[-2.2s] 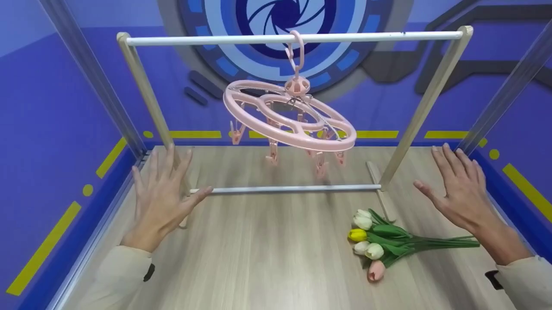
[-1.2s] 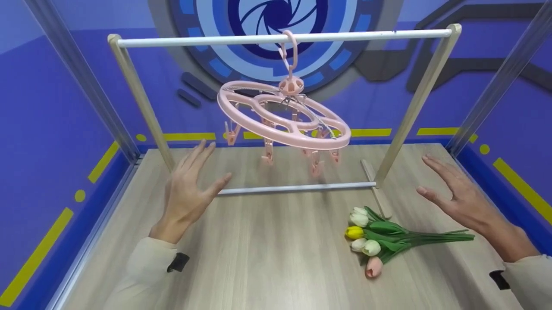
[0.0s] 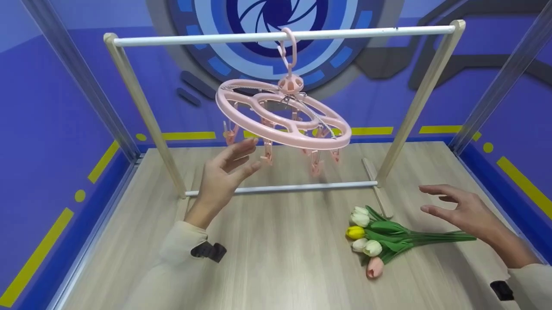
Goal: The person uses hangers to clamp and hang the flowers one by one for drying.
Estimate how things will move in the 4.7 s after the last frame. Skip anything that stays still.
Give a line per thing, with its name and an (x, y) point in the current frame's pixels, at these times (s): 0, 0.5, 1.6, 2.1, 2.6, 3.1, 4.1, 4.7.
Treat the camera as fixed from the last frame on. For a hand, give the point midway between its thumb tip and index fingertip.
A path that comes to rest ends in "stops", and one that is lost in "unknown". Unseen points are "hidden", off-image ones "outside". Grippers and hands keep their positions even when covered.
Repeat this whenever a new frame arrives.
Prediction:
white tulip: (402, 232) (402, 232) (402, 232) (402, 230) (403, 228) (398, 217) (378, 201) (357, 193)
left hand: (260, 156) (268, 157) (263, 159) (261, 159) (260, 158) (265, 163) (277, 166) (285, 167)
right hand: (421, 201) (421, 207) (422, 234) (425, 240) (428, 235) (421, 223) (400, 206) (379, 196)

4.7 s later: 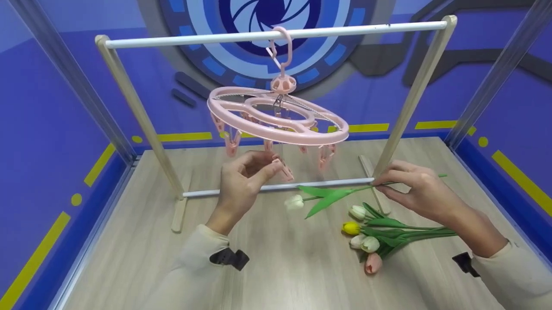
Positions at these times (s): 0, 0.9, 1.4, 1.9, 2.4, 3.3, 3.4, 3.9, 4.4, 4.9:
white tulip: (353, 190) (328, 186) (317, 184) (313, 183) (313, 183) (316, 182) (318, 181) (327, 177) (333, 173) (337, 169)
left hand: (281, 166) (299, 167) (307, 169) (308, 169) (308, 169) (278, 162) (270, 161) (256, 157) (271, 159) (269, 158)
right hand: (375, 192) (351, 186) (338, 185) (333, 184) (332, 185) (336, 185) (337, 185) (349, 182) (353, 178) (359, 174)

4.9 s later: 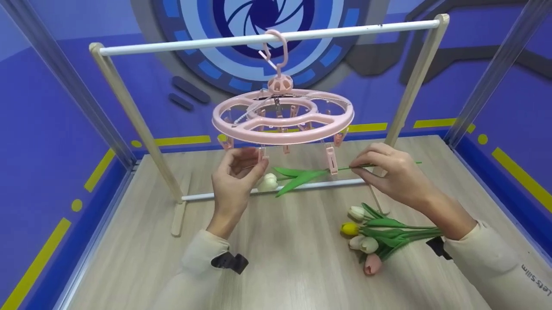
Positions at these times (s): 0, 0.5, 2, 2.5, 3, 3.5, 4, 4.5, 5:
white tulip: (402, 226) (402, 226) (402, 226) (402, 226) (402, 226) (402, 226) (402, 226) (404, 221) (403, 202)
left hand: (265, 160) (271, 165) (282, 173) (279, 174) stops
right hand: (355, 175) (360, 172) (399, 185) (412, 201) (416, 219) (416, 229) (421, 230) (422, 225) (418, 209)

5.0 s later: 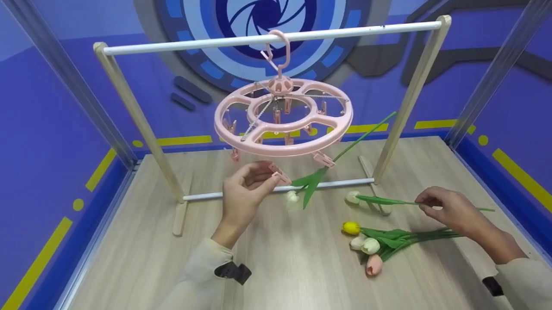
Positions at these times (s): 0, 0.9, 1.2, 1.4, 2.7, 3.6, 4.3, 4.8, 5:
white tulip: (405, 202) (380, 201) (369, 202) (362, 199) (315, 188) (313, 189) (311, 187) stops
left hand: (278, 175) (284, 174) (287, 174) (287, 173) (301, 176) (301, 176) (289, 172) (242, 163) (239, 161)
right hand: (419, 209) (391, 206) (379, 206) (373, 203) (328, 187) (324, 190) (324, 190) (328, 188) (330, 188)

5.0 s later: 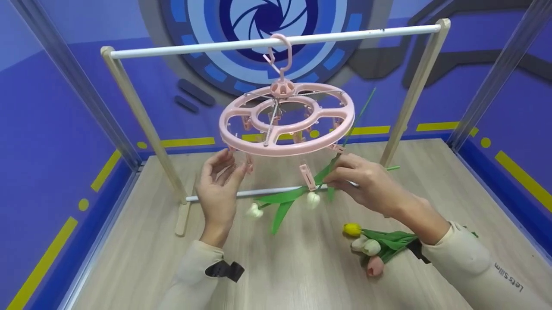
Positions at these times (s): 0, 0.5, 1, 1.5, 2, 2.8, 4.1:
white tulip: (316, 186) (319, 185) (320, 182) (318, 171) (340, 162) (331, 158) (331, 158)
left hand: (241, 163) (256, 167) (258, 171) (268, 174) (285, 182) stops
right hand: (330, 189) (335, 189) (336, 187) (338, 180) (343, 184) (381, 194) (416, 235)

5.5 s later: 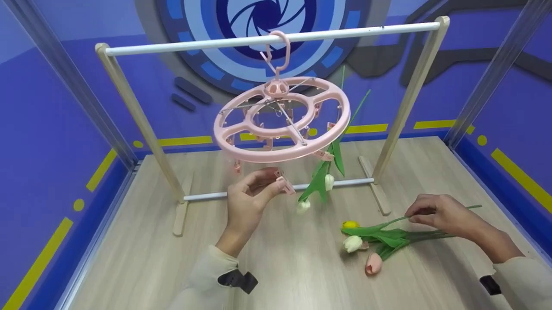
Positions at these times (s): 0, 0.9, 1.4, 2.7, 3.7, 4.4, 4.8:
white tulip: (398, 220) (360, 203) (340, 196) (314, 195) stops
left hand: (284, 181) (290, 181) (296, 181) (303, 182) (304, 181) (301, 179) (276, 174)
right hand: (409, 223) (373, 207) (355, 197) (328, 195) stops

